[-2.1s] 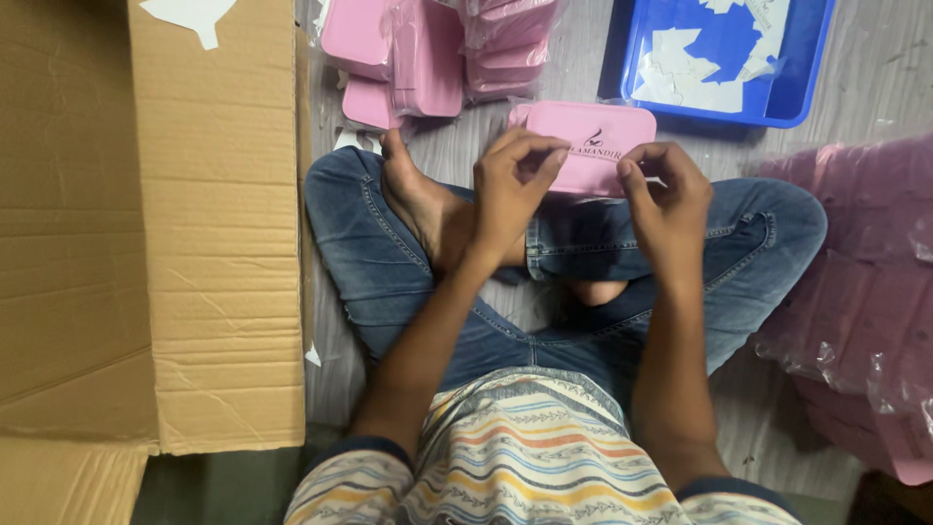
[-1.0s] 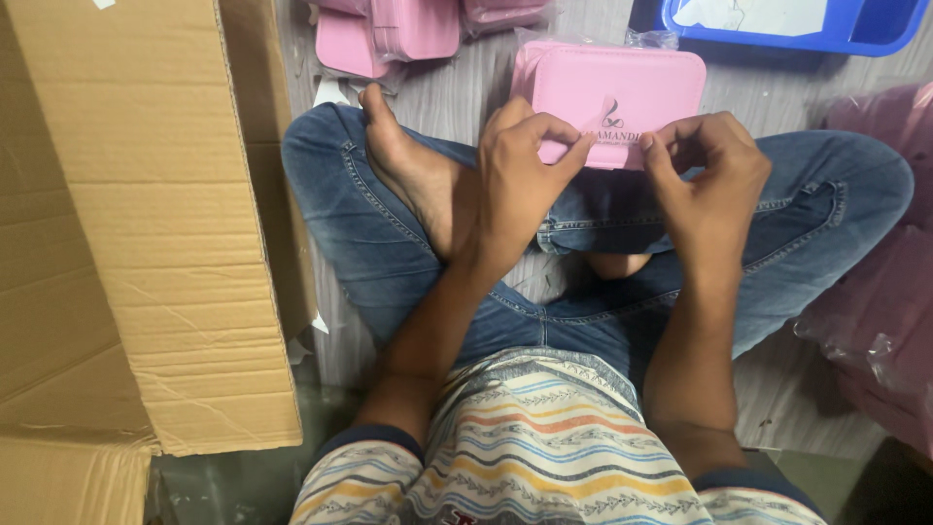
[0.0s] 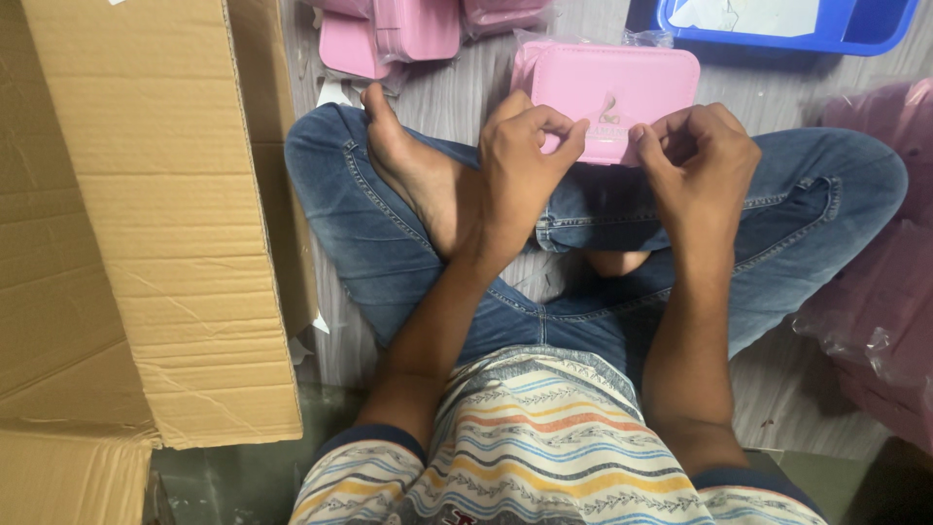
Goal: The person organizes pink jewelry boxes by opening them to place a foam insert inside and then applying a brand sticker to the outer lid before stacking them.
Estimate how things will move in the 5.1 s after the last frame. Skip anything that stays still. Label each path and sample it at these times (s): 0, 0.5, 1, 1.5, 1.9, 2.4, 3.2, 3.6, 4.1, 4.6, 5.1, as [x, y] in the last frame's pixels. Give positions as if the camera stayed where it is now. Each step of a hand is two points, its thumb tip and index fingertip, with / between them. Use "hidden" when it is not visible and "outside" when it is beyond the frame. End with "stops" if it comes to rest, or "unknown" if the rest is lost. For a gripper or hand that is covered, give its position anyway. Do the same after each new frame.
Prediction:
pink jewelry box: [612, 102] [612, 102] [633, 99] [629, 86] [632, 95] [630, 95] [625, 101] [620, 101] [619, 102] [620, 106] [624, 98]
brand logo sticker: [608, 124] [608, 124] [585, 139] stops
left hand: [585, 125]/[569, 127] [586, 124]/[565, 133] [594, 166]/[570, 27] [596, 163]/[575, 39] [592, 169]/[574, 40] [591, 168]/[570, 40] stops
right hand: [643, 136]/[658, 143] [640, 132]/[658, 143] [659, 118]/[660, 123] [615, 110]/[617, 109] [625, 145]/[620, 130] [652, 130]/[649, 125] [621, 138]/[627, 90] [620, 112]/[618, 74] [605, 119]/[608, 64] [627, 102]/[629, 51] [634, 102]/[658, 51]

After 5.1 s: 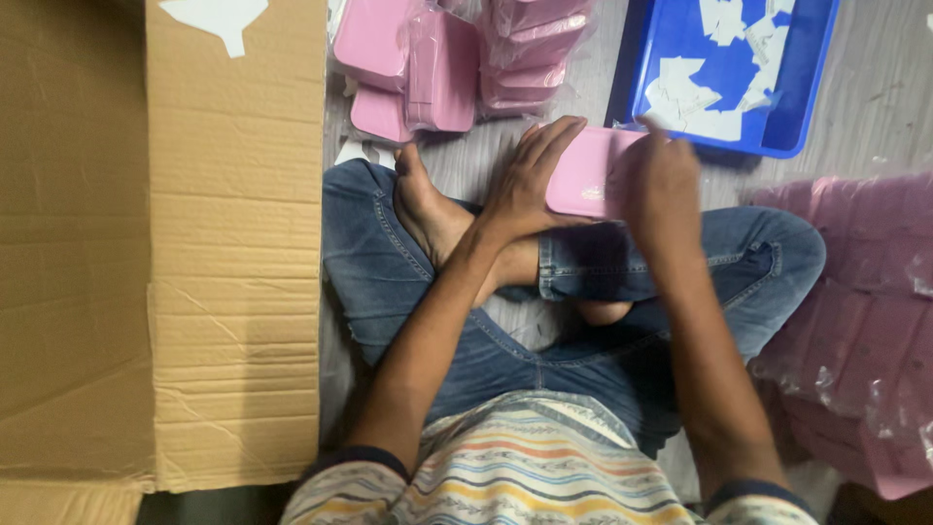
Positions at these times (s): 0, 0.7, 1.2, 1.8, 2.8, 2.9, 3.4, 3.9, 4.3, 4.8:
right hand: [624, 170]/[641, 135] [618, 204]/[622, 172] [614, 184]/[617, 126] [628, 169]/[625, 137] [600, 187]/[619, 173] [599, 185]/[618, 172] [595, 189]/[615, 160] [596, 189]/[614, 160] [605, 189]/[618, 165] [617, 177]/[621, 162]

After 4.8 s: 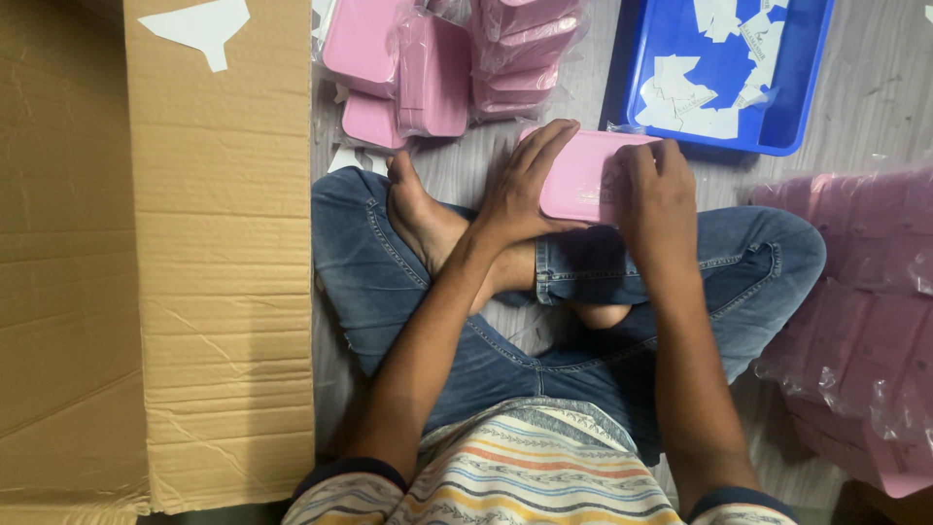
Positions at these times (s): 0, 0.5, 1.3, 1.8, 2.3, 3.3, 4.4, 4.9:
right hand: [616, 173]/[621, 158] [615, 189]/[623, 191] [624, 186]/[618, 172] [612, 183]/[618, 166] [612, 199]/[613, 195] [584, 203]/[586, 188] [587, 206]/[591, 190] [621, 209]/[600, 196]

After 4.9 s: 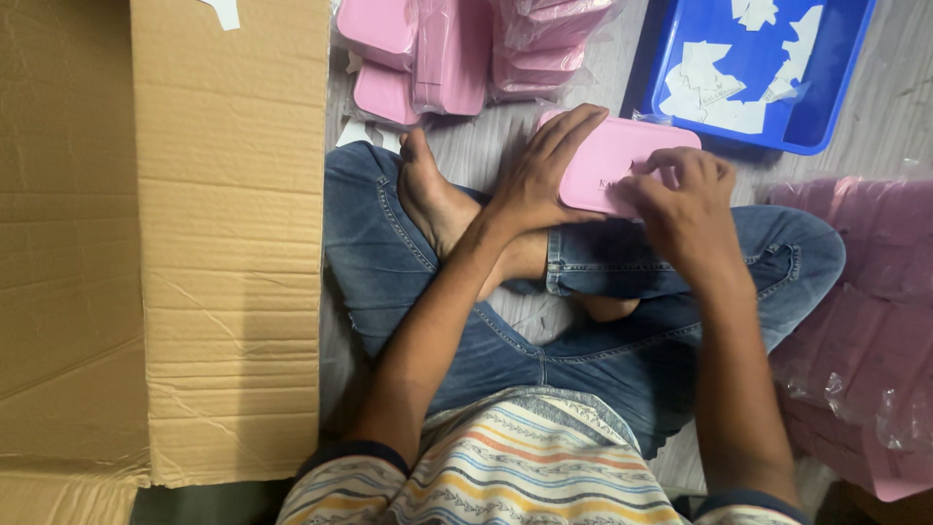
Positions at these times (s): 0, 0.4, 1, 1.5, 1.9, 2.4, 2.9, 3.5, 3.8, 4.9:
pink jewelry box: [628, 168] [627, 168] [629, 166] [627, 166] [627, 165] [626, 168] [634, 169] [649, 279] [735, 294] [715, 293]
brand logo sticker: [621, 181] [621, 181] [621, 181] [621, 181] [621, 181] [621, 181] [621, 181] [645, 294] [731, 311] [713, 312]
clear sticker transfer film: [630, 182] [683, 198] [610, 277] [549, 291] [549, 291] [549, 291] hidden hidden hidden hidden
left hand: [600, 221]/[601, 114] [600, 222]/[599, 114] [600, 222]/[599, 114] [594, 217]/[600, 116] [598, 214]/[601, 113] [595, 216]/[597, 114] [596, 211]/[594, 109] [615, 333]/[628, 228] [574, 295]/[589, 233] [411, 251]/[415, 238]
right hand: [642, 201]/[622, 186] [688, 209]/[691, 195] [625, 295]/[631, 264] [605, 226]/[624, 185] [595, 229]/[602, 193] [588, 233]/[624, 180] [537, 262]/[568, 206] [699, 296]/[698, 244] [792, 321]/[765, 276] [771, 327]/[746, 281]

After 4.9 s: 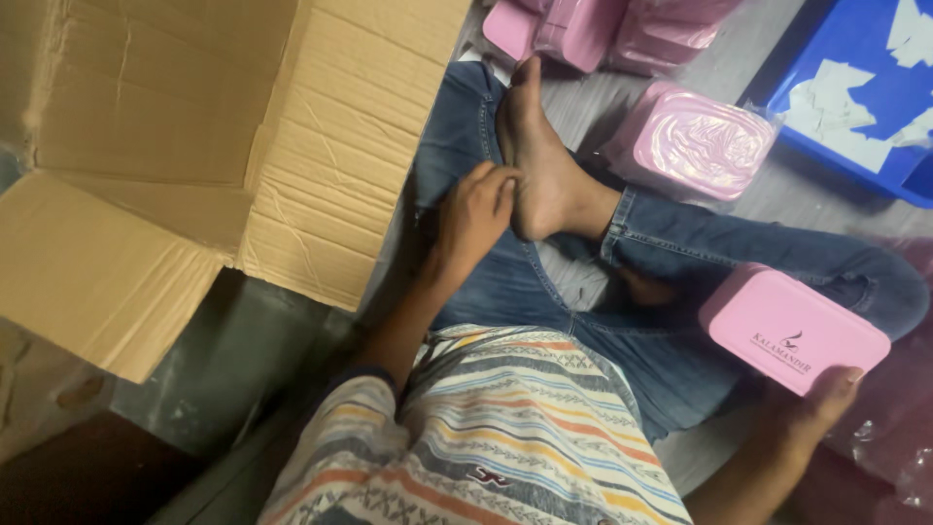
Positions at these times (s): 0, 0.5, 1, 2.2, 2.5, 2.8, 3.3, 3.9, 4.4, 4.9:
pink jewelry box: [795, 330] [804, 337] [903, 449] hidden hidden hidden hidden hidden hidden hidden
brand logo sticker: [784, 350] [816, 359] [842, 478] hidden hidden hidden hidden hidden hidden hidden
pink jewelry box: [697, 143] [697, 143] [697, 143] [697, 143] [697, 143] [697, 143] [721, 164] [745, 179] [812, 138] [702, 138]
clear plastic bag: [697, 143] [697, 143] [697, 143] [697, 143] [697, 143] [697, 143] [725, 164] [749, 180] [812, 138] [706, 141]
left hand: [509, 183]/[516, 175] [379, 190]/[377, 187] [463, 218]/[437, 196] [515, 225]/[501, 198] [521, 229]/[508, 200] [543, 189]/[548, 172] [692, 149]/[686, 102] [687, 171]/[710, 116] [696, 146]/[702, 97] [688, 141]/[688, 109]
right hand: [850, 376]/[833, 331] [850, 389]/[854, 338] outside outside unknown

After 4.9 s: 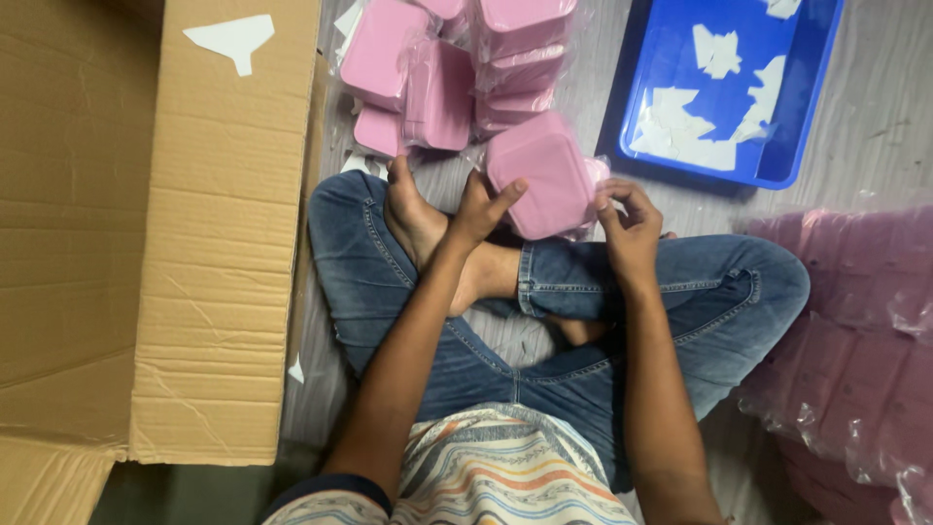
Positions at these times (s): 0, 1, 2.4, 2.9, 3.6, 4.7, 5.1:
pink jewelry box: [539, 176] [535, 167] [574, 227] [750, 178] [674, 173] [580, 182] [574, 196]
clear plastic bag: [544, 178] [540, 172] [445, 219] [383, 310] hidden [318, 396] [318, 396]
left hand: [523, 186]/[518, 156] [518, 152]/[504, 131] [359, 210]/[367, 209] [317, 330]/[307, 327] [332, 362]/[326, 341] [540, 226]/[514, 140] [530, 177]/[533, 143]
right hand: [598, 198]/[599, 196] [580, 209]/[590, 204] [634, 239]/[619, 187] [806, 233]/[779, 174] [739, 205]/[712, 161] [602, 221]/[640, 167] [613, 223]/[647, 171]

